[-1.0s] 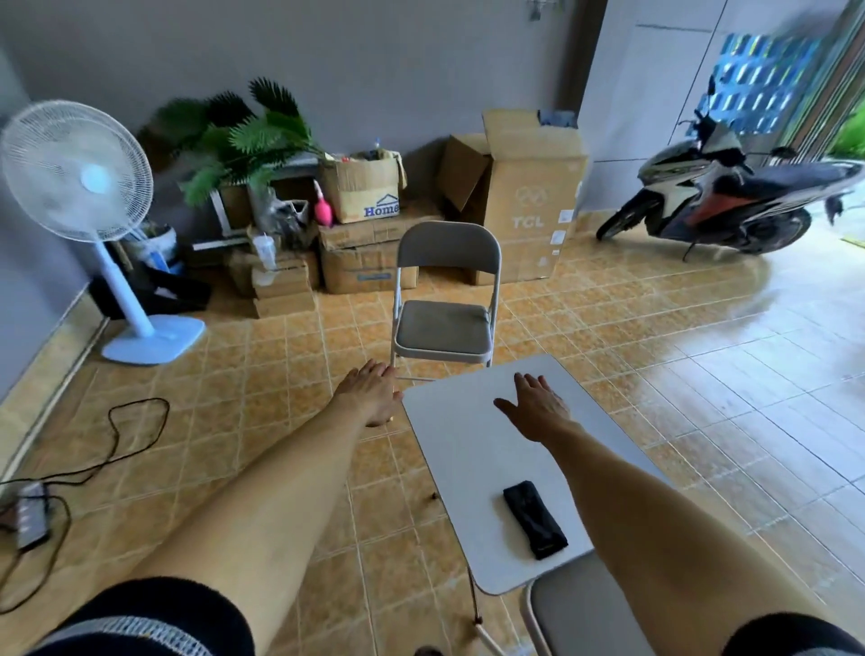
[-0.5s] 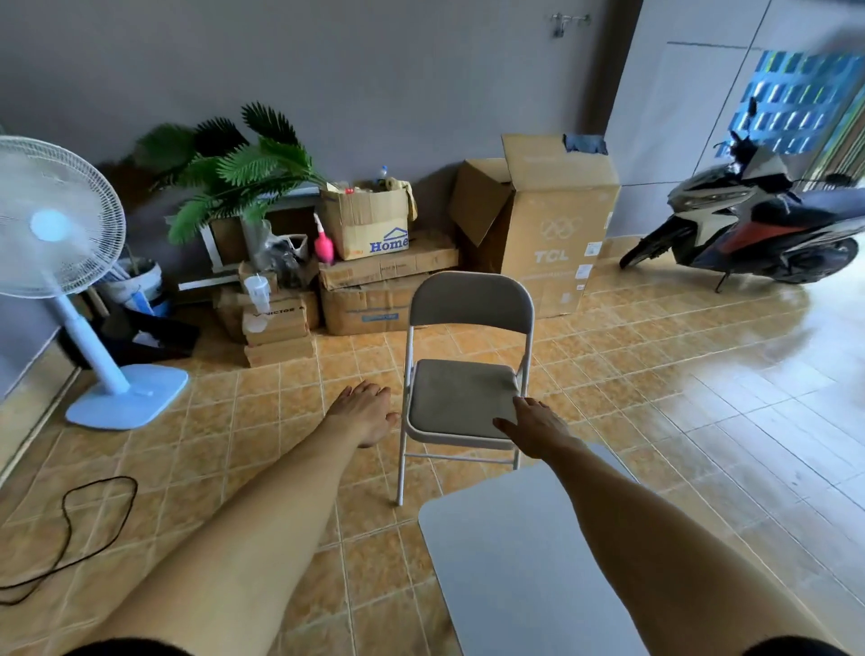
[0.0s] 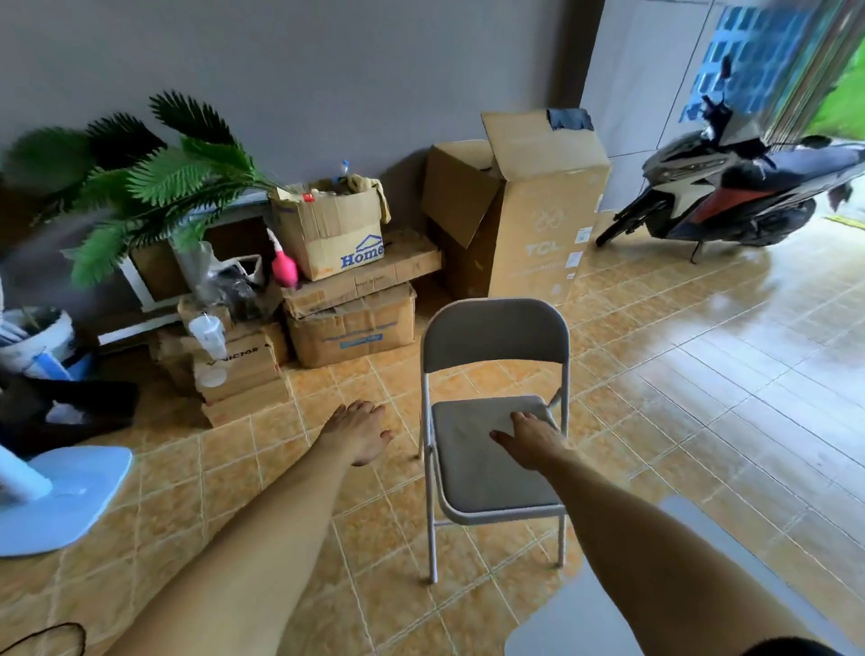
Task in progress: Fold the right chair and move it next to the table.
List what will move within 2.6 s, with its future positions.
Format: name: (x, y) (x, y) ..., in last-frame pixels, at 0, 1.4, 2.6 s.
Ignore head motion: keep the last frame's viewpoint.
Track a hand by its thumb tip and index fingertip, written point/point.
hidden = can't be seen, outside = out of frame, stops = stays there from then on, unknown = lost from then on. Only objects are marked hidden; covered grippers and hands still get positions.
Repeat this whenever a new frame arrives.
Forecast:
gray metal folding chair: (493, 426) (506, 416) (514, 466)
left hand: (392, 427)/(381, 401) (494, 287)/(506, 284) (481, 325)/(508, 315)
right hand: (488, 430)/(508, 419) (464, 326)/(462, 350) (439, 381)/(433, 375)

